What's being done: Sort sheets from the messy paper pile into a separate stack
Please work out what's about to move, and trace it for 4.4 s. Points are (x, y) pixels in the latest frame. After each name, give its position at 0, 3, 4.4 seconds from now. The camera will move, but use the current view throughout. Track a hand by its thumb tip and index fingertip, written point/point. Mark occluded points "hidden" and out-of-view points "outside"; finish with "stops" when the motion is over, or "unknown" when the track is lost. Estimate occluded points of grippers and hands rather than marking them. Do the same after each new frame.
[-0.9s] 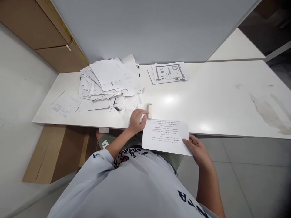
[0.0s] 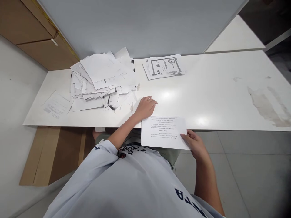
paper with short text paragraphs: (165, 132) (161, 72) (161, 72)
mostly blank paper with small print: (104, 71) (99, 89) (98, 118)
left hand: (153, 105)/(157, 105) (99, 116)/(101, 111) (105, 133)/(111, 125)
right hand: (180, 134)/(179, 132) (107, 100)/(105, 99) (116, 123)/(113, 114)

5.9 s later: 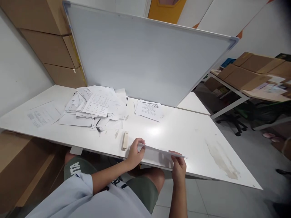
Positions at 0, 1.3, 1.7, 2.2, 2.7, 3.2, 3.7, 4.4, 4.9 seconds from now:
mostly blank paper with small print: (160, 154) (159, 161) (153, 158) (149, 167) (136, 173) (138, 169) (140, 164) (137, 163) (137, 160)
left hand: (142, 148)/(144, 144) (147, 163)/(148, 166) (136, 156)/(138, 147) (130, 157)/(120, 133) (118, 133)/(116, 123) (134, 136)/(139, 136) (135, 136)/(139, 134) (132, 138)/(139, 137) (133, 134)/(136, 136)
right hand: (172, 155)/(173, 154) (170, 160)/(171, 158) (168, 161)/(169, 160) (165, 171)/(165, 172) (152, 172)/(152, 169) (155, 172)/(155, 170) (155, 168)/(157, 165) (153, 165)/(155, 164) (153, 163)/(153, 162)

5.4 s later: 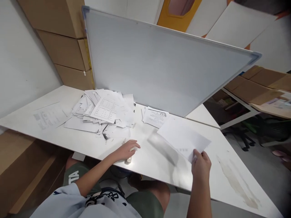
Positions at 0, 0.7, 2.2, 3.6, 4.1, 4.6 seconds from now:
mostly blank paper with small print: (183, 137) (159, 122) stops
paper with table and blank back: (107, 110) (107, 110) (131, 142) (171, 168) (167, 181) (140, 195)
left hand: (135, 151)/(140, 149) (121, 139)/(128, 136) (114, 141)/(116, 142) (145, 157)/(150, 155) (141, 176)/(132, 181) (121, 177)/(118, 181)
right hand: (192, 149)/(195, 153) (173, 134)/(182, 132) (149, 151)/(147, 138) (182, 173)/(185, 164) (182, 182)/(183, 177) (156, 192)/(155, 186)

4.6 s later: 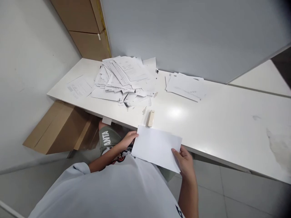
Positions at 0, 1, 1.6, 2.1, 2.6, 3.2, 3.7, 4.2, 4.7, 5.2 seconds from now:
paper with table and blank back: (157, 148) (164, 147) (165, 144) (209, 129) (199, 105) (190, 82) stops
printed form paper: (134, 69) (134, 69) (134, 69) (134, 69) (132, 70) (141, 78) (164, 98) (195, 117) (214, 140) (216, 139)
left hand: (140, 134)/(137, 137) (162, 115)/(163, 112) (159, 118)/(162, 116) (162, 108)/(164, 107) (133, 82)/(134, 79) (139, 87)/(141, 89) (160, 95)/(161, 98) (185, 135)/(191, 129) (181, 126)/(181, 124) (183, 129)/(184, 128)
right hand: (172, 148)/(171, 144) (179, 146)/(179, 144) (179, 143)/(178, 142) (222, 134)/(226, 135) unknown

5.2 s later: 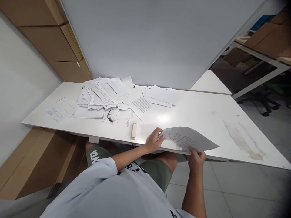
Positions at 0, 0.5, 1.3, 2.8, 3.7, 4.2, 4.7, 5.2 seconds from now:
printed form paper: (188, 139) (186, 140) (169, 148) (146, 148) (174, 111) (159, 96) stops
paper with dense text: (141, 106) (141, 106) (140, 94) (123, 95) (123, 95) (123, 95) (123, 95) (130, 102)
left hand: (164, 136)/(165, 134) (161, 135)/(159, 136) (129, 98)/(130, 100) (146, 124)/(148, 124) (144, 126)/(146, 125) (128, 117)/(130, 115) (114, 104)/(117, 105) (132, 116)/(134, 117)
right hand: (188, 146)/(191, 145) (190, 146)/(193, 145) (181, 157)/(179, 154) (160, 158)/(159, 153) (186, 122)/(185, 120) (173, 102)/(182, 99) (167, 119)/(167, 116) (136, 116)/(138, 109)

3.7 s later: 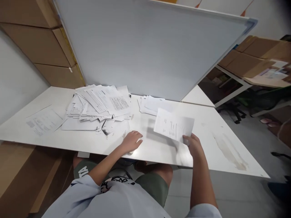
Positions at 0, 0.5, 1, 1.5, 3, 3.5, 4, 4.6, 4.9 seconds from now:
cream stapler: (130, 151) (130, 151) (130, 151) (130, 151) (130, 151) (130, 151) (130, 151) (135, 149) (137, 142)
printed form paper: (173, 126) (157, 108) stops
paper with dense text: (118, 104) (118, 104) (118, 104) (128, 113) (134, 118) (149, 122) (151, 121) (167, 167) (164, 169)
left hand: (142, 140)/(144, 138) (126, 130)/(128, 128) (110, 114)/(113, 115) (129, 129)/(131, 129) (131, 129)/(138, 125) (133, 127)/(132, 115) (135, 119)/(136, 116) (140, 143)/(143, 143) (141, 134)/(143, 134)
right hand: (183, 136)/(181, 132) (169, 114)/(177, 111) (164, 131)/(163, 128) (134, 127)/(135, 120) (141, 125)/(147, 117) (163, 129)/(167, 123) (160, 129)/(161, 130) (178, 173)/(177, 165) (180, 174)/(179, 167)

